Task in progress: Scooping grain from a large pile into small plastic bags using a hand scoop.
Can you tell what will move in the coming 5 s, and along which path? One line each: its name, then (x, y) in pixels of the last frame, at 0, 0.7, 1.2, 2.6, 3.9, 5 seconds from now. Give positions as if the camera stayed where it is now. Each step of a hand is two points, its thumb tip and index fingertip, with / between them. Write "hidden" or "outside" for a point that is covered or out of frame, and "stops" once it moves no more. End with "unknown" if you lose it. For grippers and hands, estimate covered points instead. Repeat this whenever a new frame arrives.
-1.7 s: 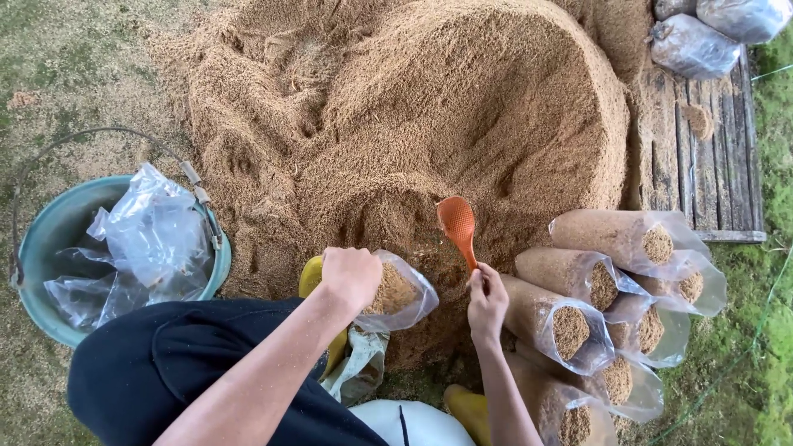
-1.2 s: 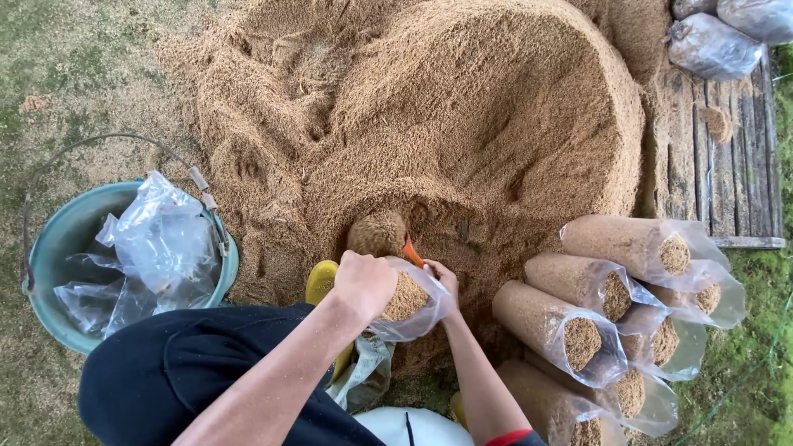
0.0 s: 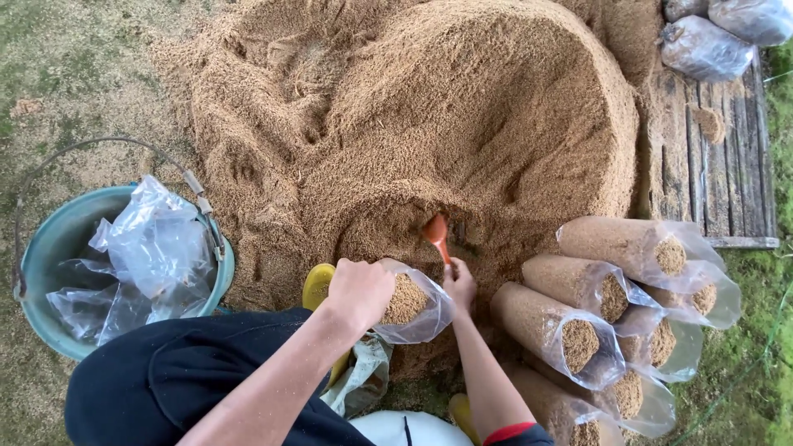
orange plastic scoop: (439, 238) (452, 244) (475, 224) (476, 227) (470, 257) (455, 234)
right hand: (445, 268)/(445, 260) (474, 264)/(472, 263) (484, 265)/(486, 255) (493, 269)/(489, 261) (488, 289)/(490, 283) (480, 256)/(476, 257)

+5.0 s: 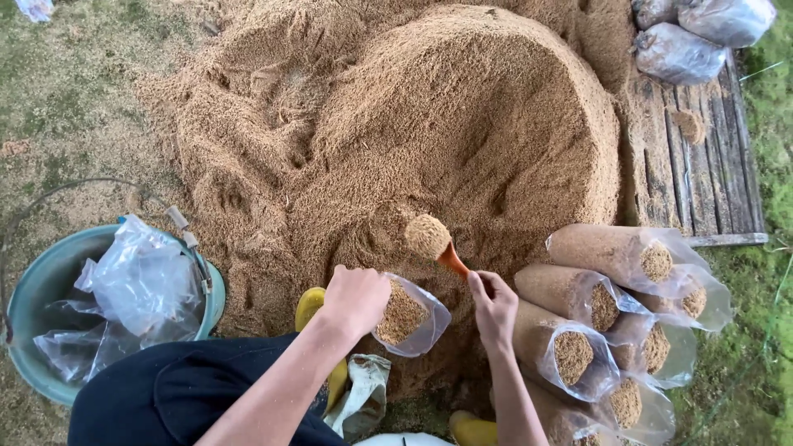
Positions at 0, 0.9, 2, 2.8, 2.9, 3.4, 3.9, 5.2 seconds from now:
orange plastic scoop: (445, 251) (426, 228) (461, 238) (405, 247) (420, 245) (456, 260) (397, 233) (479, 227)
right hand: (470, 273)/(467, 274) (435, 256)/(434, 250) (489, 281)/(482, 274) (440, 266)/(430, 265) (457, 266)/(447, 264) (501, 285)/(493, 280) (413, 257)/(413, 252) (483, 260)/(483, 254)

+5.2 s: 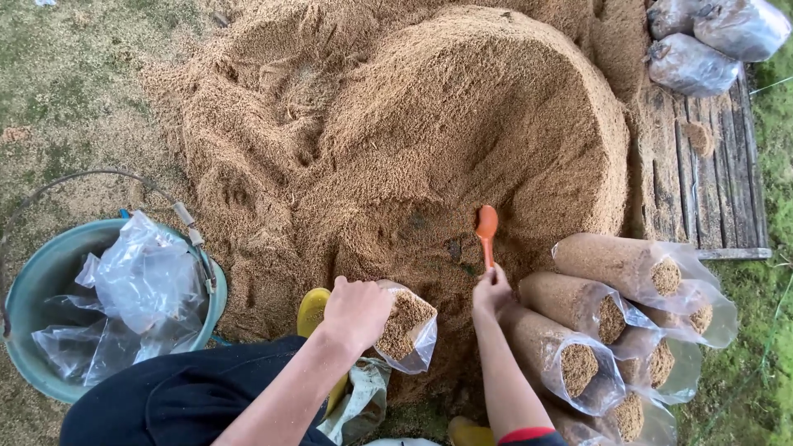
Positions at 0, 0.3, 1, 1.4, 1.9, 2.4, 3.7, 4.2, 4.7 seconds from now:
orange plastic scoop: (487, 233) (423, 234) (446, 318) (446, 326) (442, 333) (434, 341) (418, 353) (436, 339) (421, 353)
clear plastic bag of grain: (404, 326) (403, 323) (396, 320) (394, 313) (398, 306) (396, 310) (391, 309) stops
left hand: (370, 309)/(373, 310) (369, 306)/(372, 304) (379, 287)/(381, 281) (369, 284)/(367, 279) (376, 277)/(378, 267) (378, 277)/(377, 264) (382, 271)/(379, 263) stops
right hand: (491, 267)/(490, 260) (451, 259)/(446, 254) (481, 375)/(480, 354) (479, 382)/(481, 362) (479, 392)/(476, 375) (472, 395)/(467, 379) stops

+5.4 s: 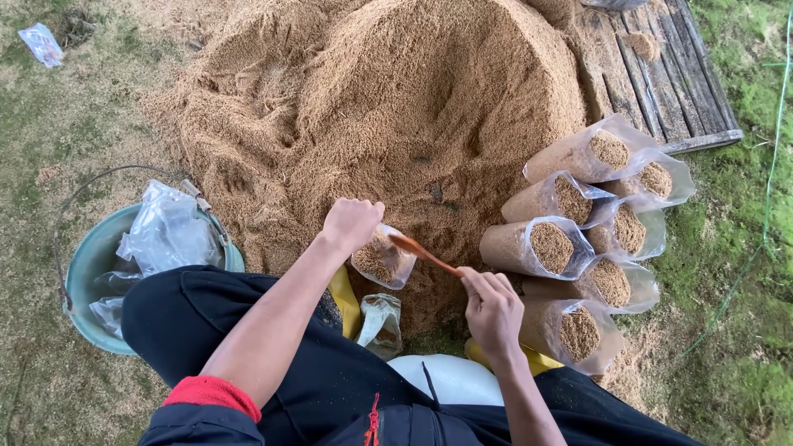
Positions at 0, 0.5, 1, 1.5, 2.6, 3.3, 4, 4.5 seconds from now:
orange plastic scoop: (419, 251) (410, 258) (443, 233) (454, 266) (435, 289) (433, 251) (420, 244) (441, 216)
clear plastic bag of grain: (383, 258) (385, 256) (383, 257) (383, 260) (391, 252) (389, 252) (392, 268) (406, 261)
left hand: (365, 219)/(370, 216) (367, 217)/(369, 213) (364, 221)/(370, 218) (387, 238)/(371, 213) (366, 216)/(371, 218) (371, 210)/(374, 216) (360, 262)/(353, 262) (376, 252)/(366, 262)
right hand: (465, 278)/(456, 271) (464, 279)/(454, 275) (488, 268)/(480, 262) (488, 292)/(480, 295) (459, 316)/(453, 316) (468, 291)/(457, 293) (423, 286)/(435, 283) (439, 263)/(436, 272)

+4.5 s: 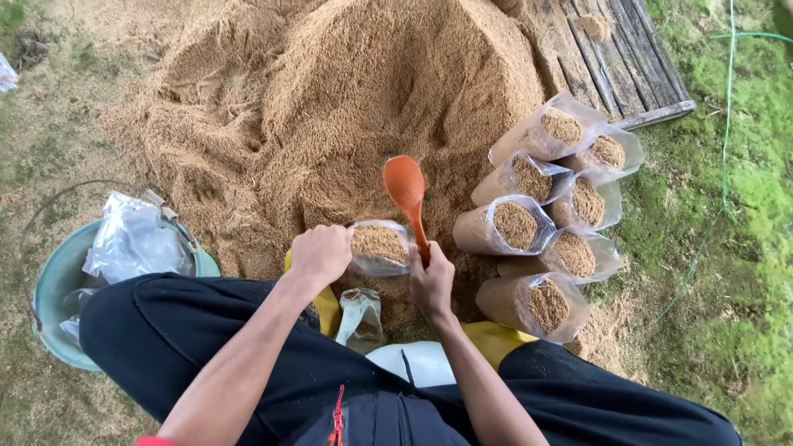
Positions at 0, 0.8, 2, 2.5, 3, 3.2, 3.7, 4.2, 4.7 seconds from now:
orange plastic scoop: (409, 201) (429, 187) (503, 78) (490, 81) (478, 84) (448, 108) (368, 170) (395, 200) (420, 228)
clear plastic bag of grain: (378, 248) (372, 238) (378, 273) (377, 280) (377, 287) (375, 282) (372, 265) (373, 258) (378, 236)
left hand: (348, 241)/(339, 252) (326, 234)/(327, 238) (360, 277)/(355, 262) unknown
right hand: (410, 246)/(408, 256) (433, 227)/(422, 233) (492, 109)/(485, 112) (463, 132)/(464, 123) (479, 116)/(482, 107) (437, 137)/(440, 124) (403, 152)/(384, 158) (417, 233)/(412, 215) (427, 252)/(421, 248)

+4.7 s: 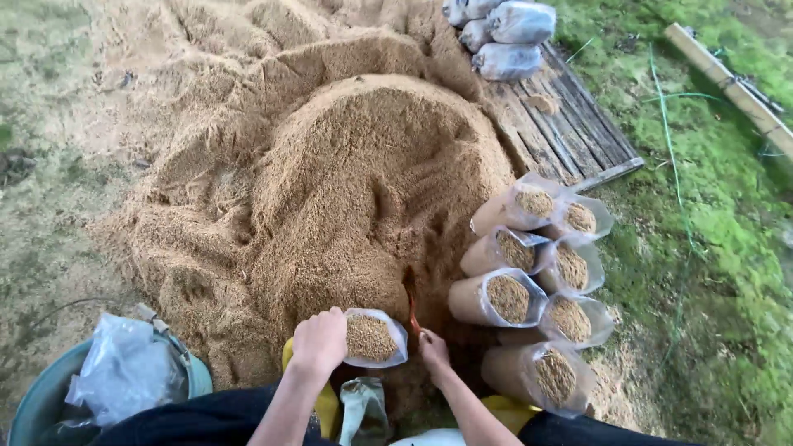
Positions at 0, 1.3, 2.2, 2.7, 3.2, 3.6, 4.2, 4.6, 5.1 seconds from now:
orange plastic scoop: (413, 312) (427, 327) (396, 316) (402, 346) (407, 314) (410, 297) (397, 317) (398, 316) (403, 310)
left hand: (331, 336)/(330, 328) (332, 337)/(336, 322) (333, 332)/(349, 319) (338, 336)/(346, 319) (335, 331)/(349, 314) (333, 332)/(348, 312) (334, 334)/(346, 313) (335, 330)/(347, 315) (333, 336)/(351, 321)
right hand: (423, 336)/(415, 332) (441, 355)/(435, 351) (426, 342)/(426, 336) (413, 364)/(408, 361) (429, 333)/(423, 341) (437, 329)/(433, 326) (415, 331)/(408, 331) (428, 337)/(426, 336) (400, 346)/(396, 344)

